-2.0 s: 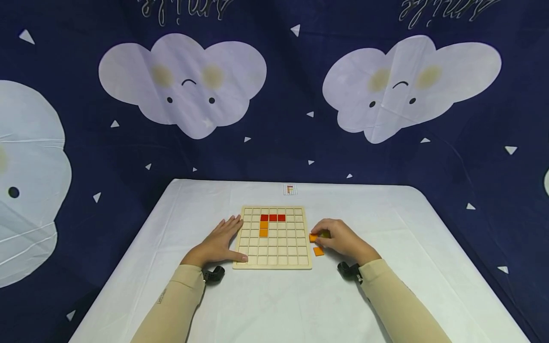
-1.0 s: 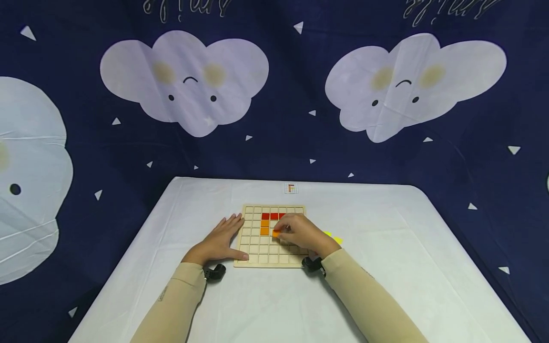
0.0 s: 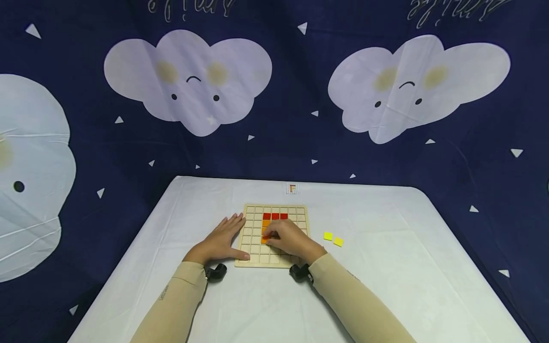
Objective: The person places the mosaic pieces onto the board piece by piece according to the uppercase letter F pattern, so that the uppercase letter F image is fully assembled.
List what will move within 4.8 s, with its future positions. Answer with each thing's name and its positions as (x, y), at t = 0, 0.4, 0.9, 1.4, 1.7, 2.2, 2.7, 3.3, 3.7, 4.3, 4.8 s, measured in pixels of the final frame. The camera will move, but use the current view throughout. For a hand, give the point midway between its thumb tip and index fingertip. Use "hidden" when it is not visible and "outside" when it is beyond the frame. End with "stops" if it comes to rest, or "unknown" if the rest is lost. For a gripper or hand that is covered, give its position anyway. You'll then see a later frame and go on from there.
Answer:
orange square tile: (321, 251) (321, 251) (321, 251) (321, 252) (320, 251) (320, 251) (313, 247) (291, 247) (275, 249) (266, 250) (265, 249)
right hand: (265, 240) (277, 234) (315, 233) (322, 248) (322, 250) (321, 251) (314, 248) (290, 249) (275, 251) (264, 250) (263, 251)

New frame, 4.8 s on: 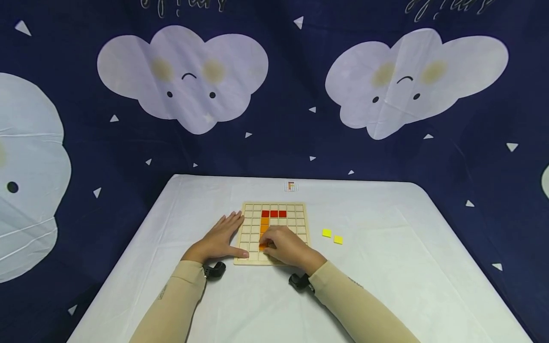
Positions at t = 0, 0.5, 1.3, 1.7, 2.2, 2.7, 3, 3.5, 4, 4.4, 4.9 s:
yellow square tile: (327, 232) (327, 232) (328, 232) (327, 235) (325, 233) (301, 230) (285, 231) (273, 229) stops
right hand: (262, 249) (284, 234) (322, 234) (326, 236) (325, 233) (302, 231) (286, 231) (274, 230) (276, 233) (303, 232) (335, 243)

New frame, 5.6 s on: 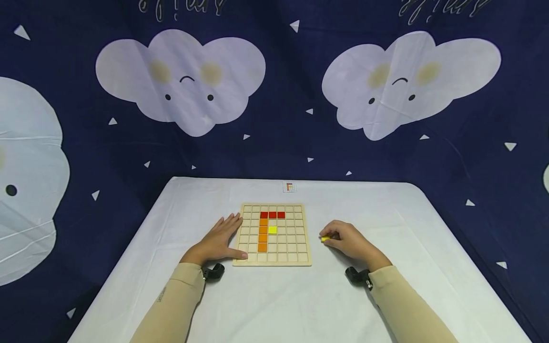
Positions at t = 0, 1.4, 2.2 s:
yellow square tile: (325, 239) (280, 230) (281, 230)
right hand: (323, 240) (280, 233) unknown

